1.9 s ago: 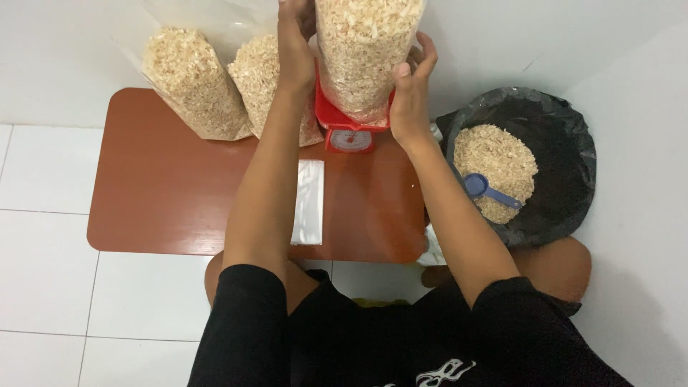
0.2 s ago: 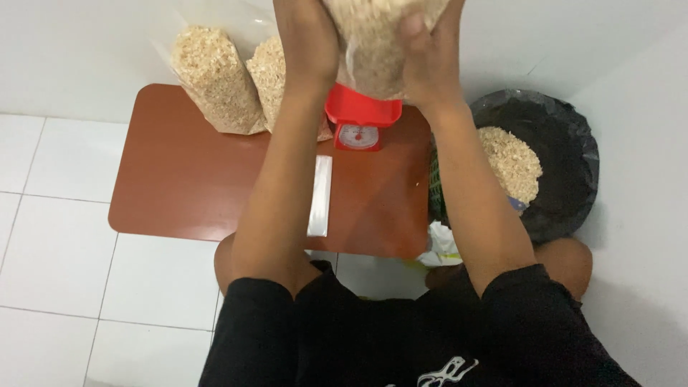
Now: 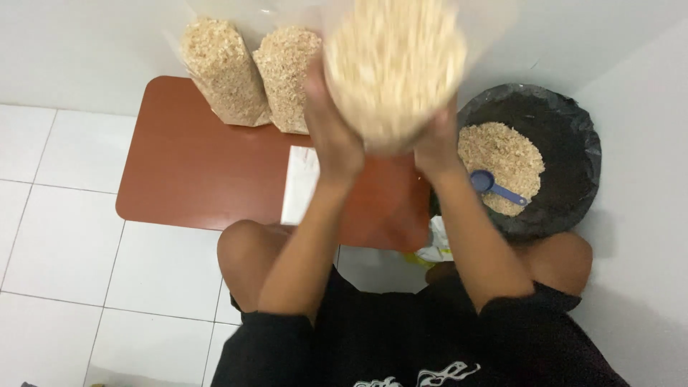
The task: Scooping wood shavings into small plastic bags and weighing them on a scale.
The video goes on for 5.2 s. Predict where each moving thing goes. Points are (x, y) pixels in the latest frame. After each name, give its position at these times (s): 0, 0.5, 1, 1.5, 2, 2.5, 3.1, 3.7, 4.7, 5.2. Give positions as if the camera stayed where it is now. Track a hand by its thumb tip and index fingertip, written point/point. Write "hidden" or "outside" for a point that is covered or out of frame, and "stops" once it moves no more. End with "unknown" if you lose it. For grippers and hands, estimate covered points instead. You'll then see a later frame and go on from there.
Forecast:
clear bag filled with wood shavings: (392, 70) (383, 161) (378, 162) (384, 159) (386, 160) (386, 162) (386, 164) (385, 167) (389, 165) (391, 157)
left hand: (332, 86)/(328, 45) (341, 177)/(355, 153) (377, 214)/(364, 132) (377, 202)/(369, 140) (372, 206)/(369, 151) (371, 213)/(368, 159) (368, 212)/(363, 166) (367, 213)/(365, 170) (381, 206)/(373, 151) (382, 199)/(372, 148)
right hand: (442, 110)/(438, 68) (423, 175)/(409, 149) (381, 207)/(409, 135) (389, 205)/(402, 148) (389, 213)/(402, 154) (385, 213)/(402, 156) (383, 211)/(401, 162) (383, 219)/(404, 165) (391, 208)/(414, 148) (390, 202)/(409, 143)

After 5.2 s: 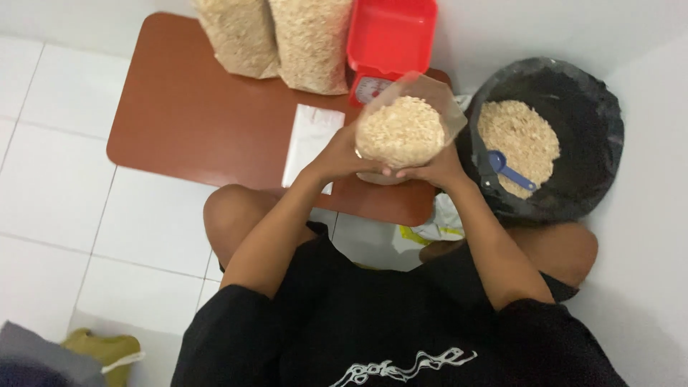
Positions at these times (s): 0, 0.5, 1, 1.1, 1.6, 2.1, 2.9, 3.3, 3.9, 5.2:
clear bag filled with wood shavings: (401, 132) (286, 86) (200, 62) (202, 61) (212, 52) stops
folded stack of empty plastic bags: (312, 146) (312, 146) (312, 146) (312, 146) (312, 146) (312, 146) (331, 146) (362, 156) (363, 157) (390, 160)
left hand: (388, 177)/(382, 120) (266, 121)/(245, 62) (140, 48)/(164, 32) (137, 45)/(162, 25) (117, 20)/outside (80, 34)/(114, 17) (314, 157)/(303, 146) (346, 166)/(334, 151) (347, 168)/(336, 152) (384, 174)/(366, 158)
right hand: (396, 180)/(422, 118) (289, 136)/(310, 65) (192, 87)/(212, 33) (191, 86)/(212, 31) (196, 69)/(223, 8) (289, 111)/(298, 84) (349, 156)/(355, 156) (400, 161)/(406, 144) (406, 164)/(422, 144) (403, 172)/(407, 173)

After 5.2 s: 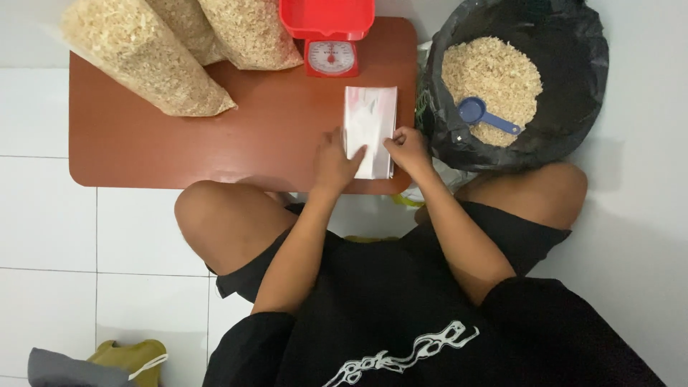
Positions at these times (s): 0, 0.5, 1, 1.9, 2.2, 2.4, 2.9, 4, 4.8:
folded stack of empty plastic bags: (370, 132) (356, 132) (336, 134) (326, 138) (311, 133) stops
left hand: (365, 151)/(343, 137) (334, 160)/(326, 152) (307, 151)/(281, 150) (273, 149)/(271, 141) (236, 141)/(227, 135) (261, 136)/(231, 136) (239, 133)/(235, 135) (255, 140)/(241, 132) (295, 135)/(284, 137)
right hand: (386, 142)/(392, 141) (366, 126)/(358, 130) (344, 137)/(346, 138) (344, 156)/(337, 143) (338, 156)/(337, 140) (337, 155)/(338, 138) (337, 156)/(336, 138) (341, 159)/(328, 135) (342, 149)/(329, 127)

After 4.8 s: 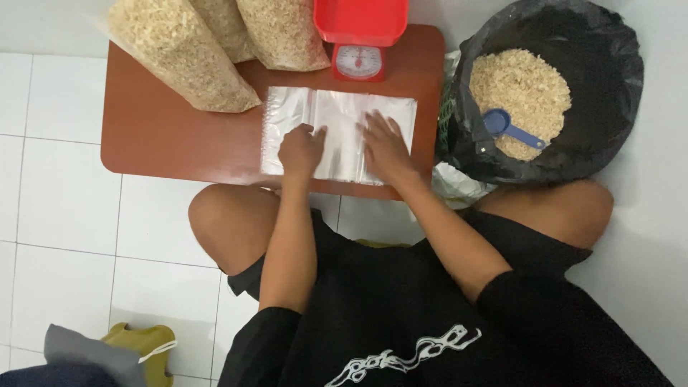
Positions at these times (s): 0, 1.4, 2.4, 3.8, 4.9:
single clear plastic bag: hidden (389, 136) (388, 139) (383, 138) (394, 104)
left hand: (321, 131)/(310, 132) (288, 138)/(275, 132) (306, 135)/(292, 132) (359, 132)/(357, 132) (349, 98)/(354, 98)
right hand: (366, 148)/(354, 125) (398, 142)/(410, 128) (408, 141)/(416, 133) (391, 147)/(396, 137) (428, 93)/(429, 100)

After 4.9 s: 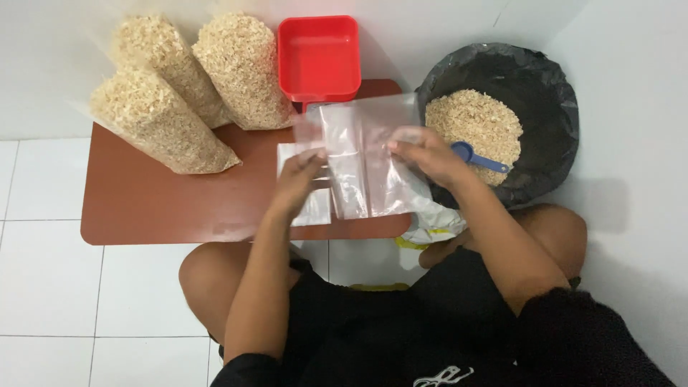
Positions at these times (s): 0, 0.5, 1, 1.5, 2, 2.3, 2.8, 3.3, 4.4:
single clear plastic bag: (363, 156) (339, 174) (332, 174) (341, 165) (359, 153) (370, 157) (376, 155) stops
blue plastic scoop: (475, 158) (475, 158) (475, 158) (475, 158) (465, 160) (461, 160) (465, 155) (484, 128) (458, 147)
left hand: (322, 154)/(328, 152) (291, 153)/(269, 151) (348, 160)/(346, 162) (323, 156)/(324, 151) (351, 145)/(354, 134) (363, 150)/(371, 135) (362, 150)/(373, 134) (360, 149)/(371, 134) (365, 149)/(376, 136)
right hand: (391, 145)/(392, 150) (377, 168)/(377, 175) (365, 173)/(365, 178) (390, 152)/(396, 157) (439, 120)/(447, 112) (478, 163)/(487, 162) (487, 157)/(486, 156) (504, 140)/(505, 135) (476, 153)/(467, 146)

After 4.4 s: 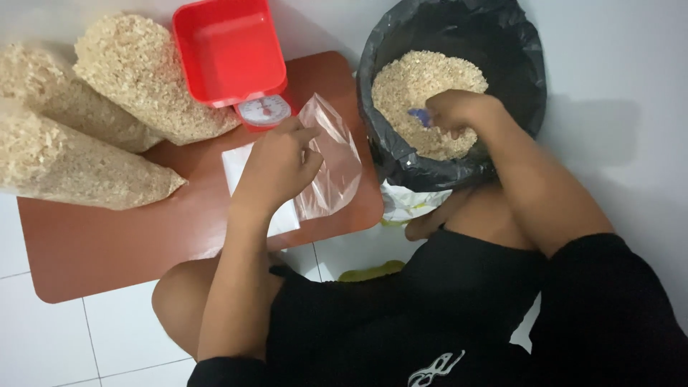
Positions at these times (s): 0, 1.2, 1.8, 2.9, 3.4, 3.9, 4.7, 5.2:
single clear plastic bag: (328, 159) (325, 160) (337, 156) (333, 156) (330, 146) stops
blue plastic scoop: (425, 116) (435, 93) (401, 107) (349, 126) (412, 76) (436, 94) (422, 95) (427, 79)
left hand: (309, 157)/(321, 137) (318, 155)/(322, 134) (328, 150)/(331, 133) (322, 146)/(325, 120) (318, 148)/(320, 112) (312, 147)/(317, 111) (315, 148)/(317, 109) (318, 147)/(318, 109)
right hand: (443, 121)/(433, 114) (471, 97)/(456, 97) (438, 104)/(427, 108) (376, 142)/(380, 136) (448, 89)/(440, 89) (449, 110)/(448, 93) (447, 96)/(441, 99) (458, 81)/(449, 85)

